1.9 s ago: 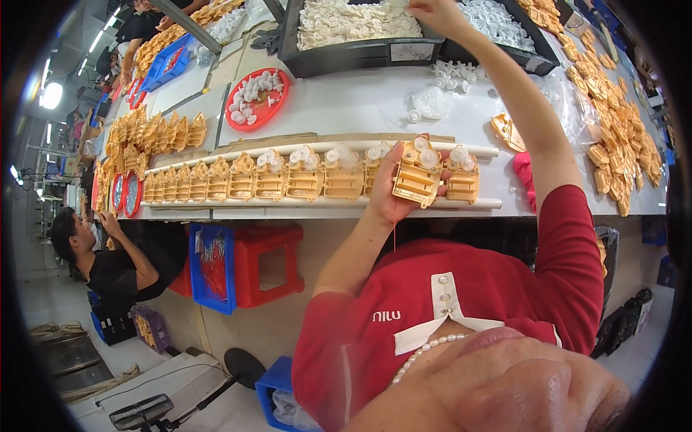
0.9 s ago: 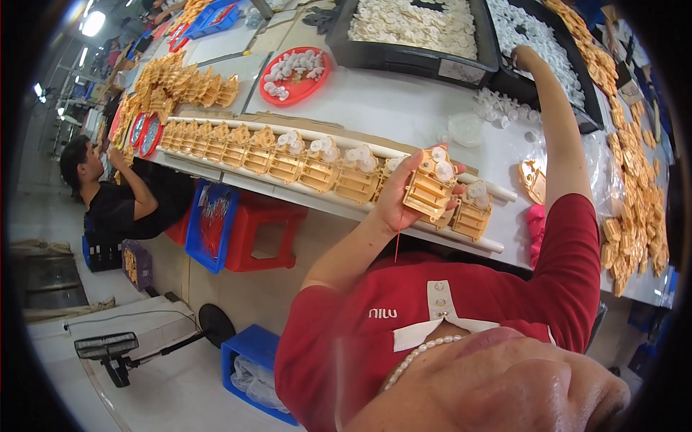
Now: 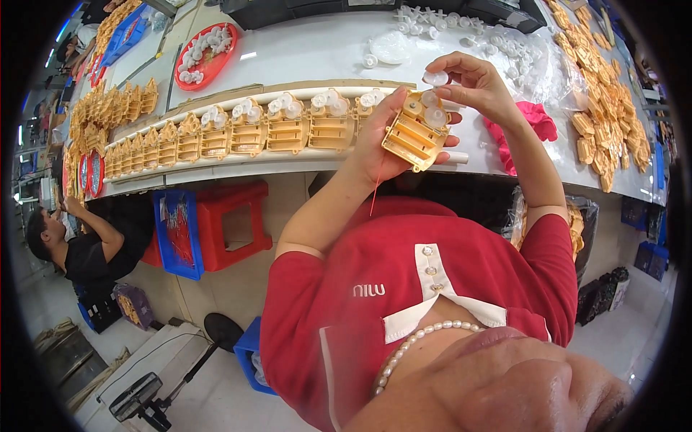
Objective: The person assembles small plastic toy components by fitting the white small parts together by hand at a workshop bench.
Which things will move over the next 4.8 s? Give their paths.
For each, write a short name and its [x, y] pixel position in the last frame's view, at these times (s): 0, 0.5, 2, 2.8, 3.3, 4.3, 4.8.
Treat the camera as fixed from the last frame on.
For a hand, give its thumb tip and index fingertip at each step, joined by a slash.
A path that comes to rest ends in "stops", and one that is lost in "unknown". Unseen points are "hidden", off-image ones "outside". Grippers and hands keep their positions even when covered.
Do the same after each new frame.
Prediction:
yellow plastic gearbox housing with red wire: [417, 130] [414, 135] [438, 130] [419, 113] [425, 120] [437, 120] [445, 118]
small white plastic gear: [435, 78] [421, 95] [461, 110] [434, 93] [442, 100] [443, 97] [450, 94]
left hand: [393, 87]/[444, 99] [398, 94]/[432, 103] [431, 92]/[457, 101] [422, 97]/[426, 78] [424, 103]/[431, 80] [431, 96]/[443, 78] [424, 87]/[453, 89]
right hand: [440, 94]/[429, 71] [432, 104]/[420, 85] [469, 100]/[463, 103] [439, 89]/[439, 93] [448, 94]/[446, 97] [453, 89]/[452, 88] [487, 120]/[489, 112]

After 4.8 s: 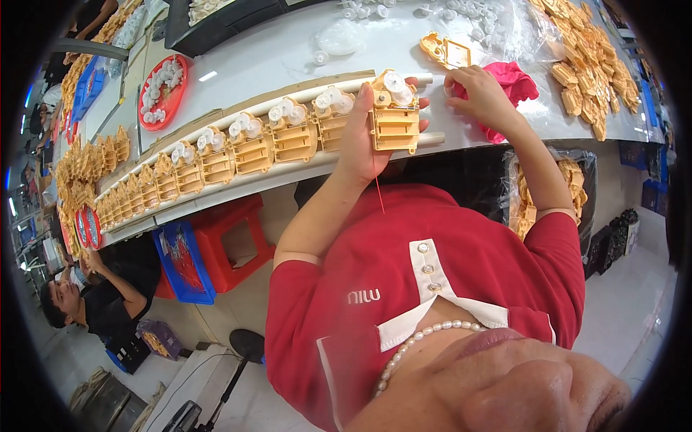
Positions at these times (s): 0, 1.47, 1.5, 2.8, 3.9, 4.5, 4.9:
yellow plastic gearbox housing with red wire: [395, 112] [398, 137] [398, 137] [406, 122] [390, 120] [399, 124] [398, 126]
yellow plastic gearbox cover: [446, 51] [446, 51] [446, 51] [445, 52] [430, 80] [403, 103] [399, 108]
small white plastic gear: [395, 82] hidden hidden [406, 91] [384, 90] hidden hidden
left hand: [360, 84]/[399, 74] [375, 99]/[410, 96] [375, 99]/[410, 97] [377, 90]/[414, 89] [338, 93]/[388, 80] [340, 98]/[399, 83] [412, 118]/[384, 83]
right hand: [452, 96]/[453, 87] [408, 105]/[423, 99] [407, 107]/[422, 100] [455, 80]/[452, 62] [452, 89]/[438, 81] [443, 104]/[442, 98] [433, 116]/[434, 111]

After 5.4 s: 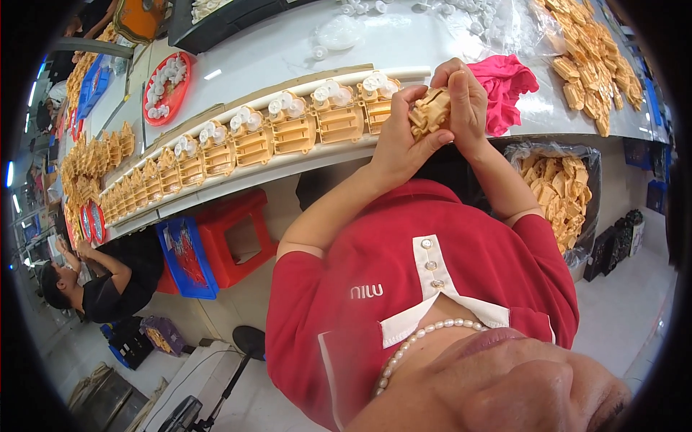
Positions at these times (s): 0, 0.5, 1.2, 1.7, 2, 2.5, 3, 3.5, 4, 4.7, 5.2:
yellow plastic gearbox housing with red wire: [429, 114] [439, 122] [438, 117] [413, 110] [439, 106] [482, 115] [499, 114] [508, 119] [503, 102] [498, 116] [496, 107]
yellow plastic gearbox cover: [431, 110] [442, 118] [439, 114] [415, 106] [430, 101] [485, 112] [506, 112] [513, 117] [507, 99] [502, 113] [498, 103]
pink cloth: [502, 90] [502, 90] [502, 90] [502, 90] [505, 94] [541, 98] [543, 104] [546, 105] [537, 94] [549, 97] [563, 108]
left hand: [450, 133]/[423, 91] [451, 139]/[442, 102] [449, 134]/[442, 102] [385, 79]/[414, 70] [405, 73]/[437, 72] [474, 91]/[477, 82] [510, 128]/[496, 96] [515, 132]/[507, 98] [507, 102]/[499, 76] [505, 113]/[487, 79] [498, 100]/[484, 70]
right hand: [458, 71]/[437, 79] [482, 74]/[452, 97] [487, 72]/[451, 97] [511, 52]/[509, 48] [525, 86]/[529, 85] [562, 89]/[549, 78] [544, 86]/[528, 89] [541, 84]/[514, 93] [542, 49]/[534, 67] [584, 72]/[578, 74] [542, 86]/[537, 62]

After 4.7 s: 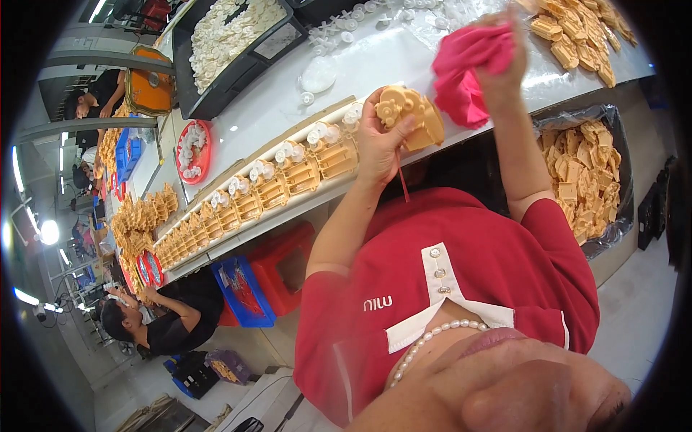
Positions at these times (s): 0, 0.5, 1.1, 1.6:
yellow plastic gearbox housing with red wire: [411, 119] [398, 113] [413, 112] [406, 110]
yellow plastic gearbox cover: [411, 116] [397, 110] [412, 109] [405, 107]
left hand: [412, 115]/[392, 88] [391, 109]/[380, 84] [401, 99]/[398, 86] [385, 97]/[392, 80]
right hand: [499, 21]/[495, 28] [437, 69]/[427, 46] [436, 88]/[434, 81] [480, 38]/[471, 37]

